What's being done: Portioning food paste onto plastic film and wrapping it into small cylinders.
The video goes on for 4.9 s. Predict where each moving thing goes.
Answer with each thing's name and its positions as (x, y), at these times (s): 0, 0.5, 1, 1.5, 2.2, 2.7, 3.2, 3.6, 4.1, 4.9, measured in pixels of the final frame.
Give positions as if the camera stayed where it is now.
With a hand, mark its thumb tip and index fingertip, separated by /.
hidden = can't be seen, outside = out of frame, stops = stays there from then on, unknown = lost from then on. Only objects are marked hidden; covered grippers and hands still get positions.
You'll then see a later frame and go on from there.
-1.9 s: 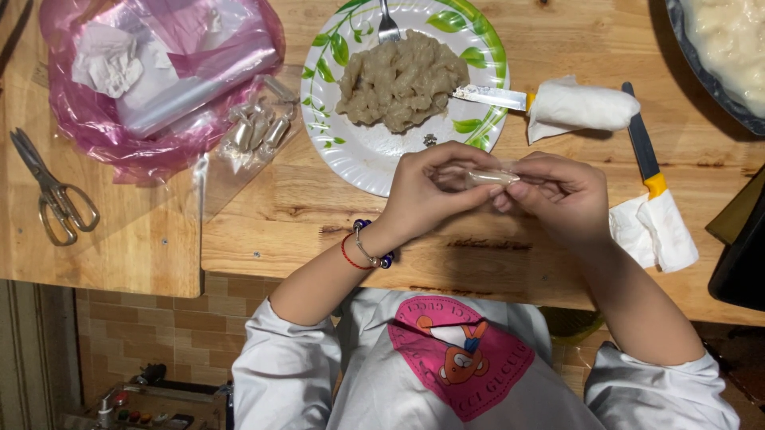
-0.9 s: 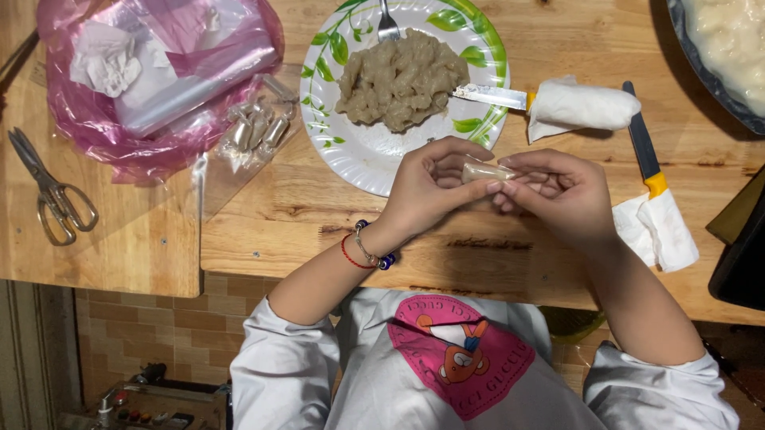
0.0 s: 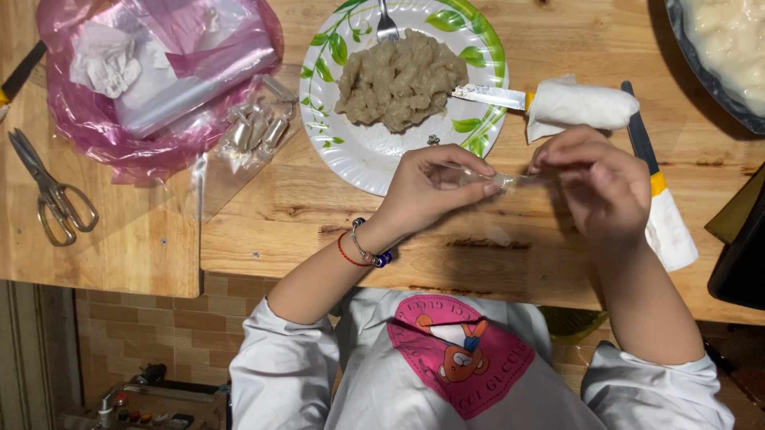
small paste roll in clear plastic film: (493, 180) (485, 185) (484, 180) (488, 179) (481, 184) (482, 166) (481, 169) (485, 174) (476, 184) (487, 181)
left hand: (486, 188)/(488, 174) (493, 197)/(491, 168) (488, 194)/(480, 169) (489, 192)/(486, 173) (491, 197)/(483, 173) (483, 177)/(475, 151) (483, 180)/(472, 155) (487, 187)/(477, 159) (488, 200)/(485, 173) (495, 190)/(483, 165)
right hand: (577, 180)/(551, 174) (515, 196)/(510, 182) (502, 198)/(506, 178) (506, 193)/(507, 173) (505, 198)/(504, 185) (513, 179)/(540, 136) (502, 205)/(546, 184) (499, 189)/(515, 172) (484, 206)/(490, 187) (513, 181)/(515, 171)

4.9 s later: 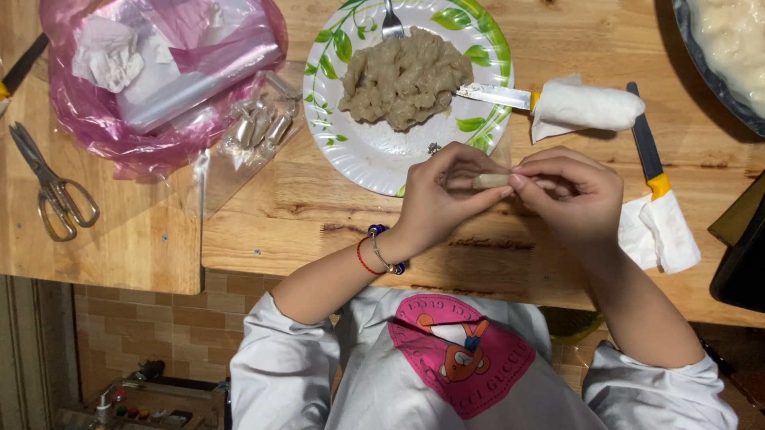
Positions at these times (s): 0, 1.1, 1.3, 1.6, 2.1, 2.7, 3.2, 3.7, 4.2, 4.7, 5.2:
small paste roll in clear plastic film: (494, 180) (516, 171) (515, 174) (512, 179) (512, 179) (508, 171) (511, 181) (511, 182) (504, 172) stops
left hand: (502, 190)/(490, 165) (501, 191)/(514, 152) (505, 186)/(520, 157) (504, 190)/(516, 166) (503, 187)/(514, 164) (497, 183)/(505, 156) (499, 192)/(510, 170) (501, 193)/(512, 167) (498, 186)/(506, 156) (497, 184)/(505, 163) (496, 184)/(501, 163)
right hand: (520, 181)/(521, 171) (524, 176)/(541, 161) (528, 178)/(551, 164) (523, 181)/(567, 133) (521, 190)/(556, 159) (518, 183)/(534, 168) (527, 188)/(561, 121) (537, 197)/(539, 180) (527, 184)/(529, 169) stops

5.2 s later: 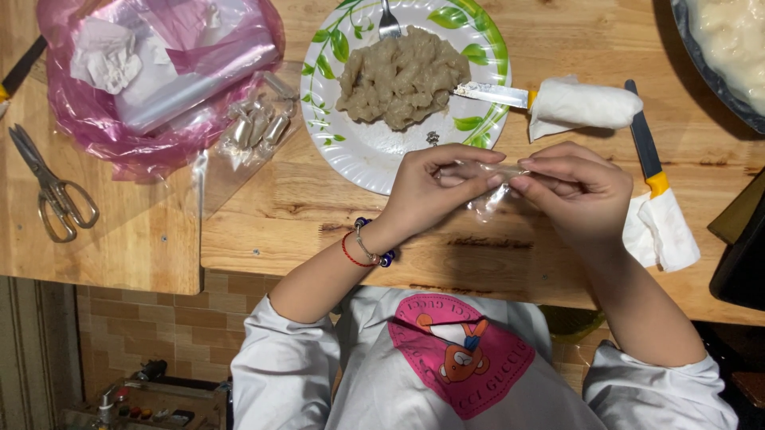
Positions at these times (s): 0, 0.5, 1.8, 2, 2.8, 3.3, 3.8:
small paste roll in clear plastic film: (497, 172) (498, 171) (508, 176) (512, 177) (513, 179) (515, 199) (510, 197)
left hand: (491, 182)/(497, 161) (492, 184)/(491, 156) (492, 189)/(497, 168) (493, 192)/(499, 170) (494, 188)/(503, 173) (486, 207)/(492, 205) (495, 209)/(510, 165)
right hand: (520, 180)/(526, 164) (515, 182)/(524, 167) (521, 187)/(528, 168) (519, 190)/(530, 170) (519, 191)/(531, 175) (520, 208)/(532, 202) (519, 212)/(534, 203)

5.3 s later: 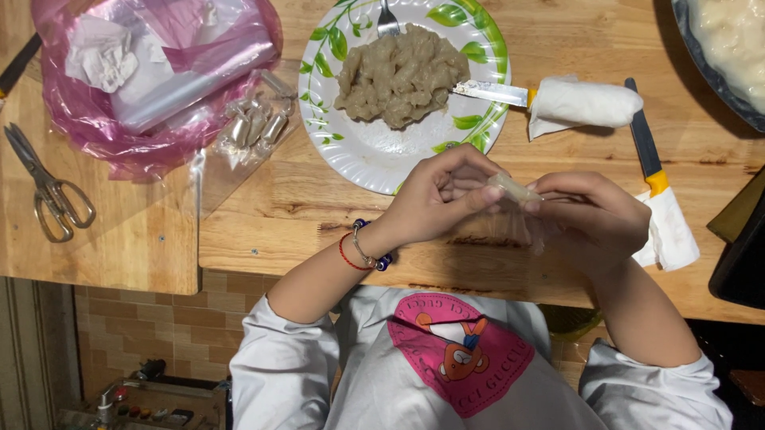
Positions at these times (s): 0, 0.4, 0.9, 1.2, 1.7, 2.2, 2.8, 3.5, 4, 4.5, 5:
small paste roll in clear plastic film: (513, 189) (513, 188) (505, 182) (507, 184) (513, 181) (510, 172) (508, 170) (510, 209) (521, 162) (513, 162) (508, 166)
left hand: (491, 193)/(496, 178) (491, 193)/(494, 179) (493, 192)/(486, 178) (498, 195)/(495, 171) (493, 193)/(502, 177) (490, 184)/(494, 164) (492, 182)/(491, 159) (496, 200)/(511, 174) (479, 157)/(512, 136) (496, 181)/(508, 144) (497, 180)/(508, 149)
right hand: (534, 202)/(531, 197) (521, 204)/(533, 191) (513, 204)/(533, 190) (515, 195)/(535, 188) (523, 192)/(558, 160) (511, 183)/(558, 175) (506, 187)/(521, 163) (529, 222)/(526, 198) (529, 172)/(535, 155) (516, 175)/(524, 156) (513, 176)/(534, 161)

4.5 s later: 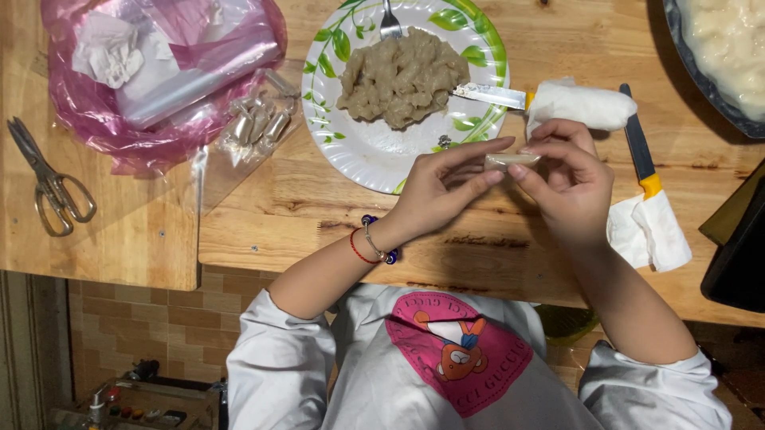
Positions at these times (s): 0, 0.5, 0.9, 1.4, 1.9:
small paste roll in clear plastic film: (512, 160) (507, 163) (505, 165) (504, 168) (498, 169)

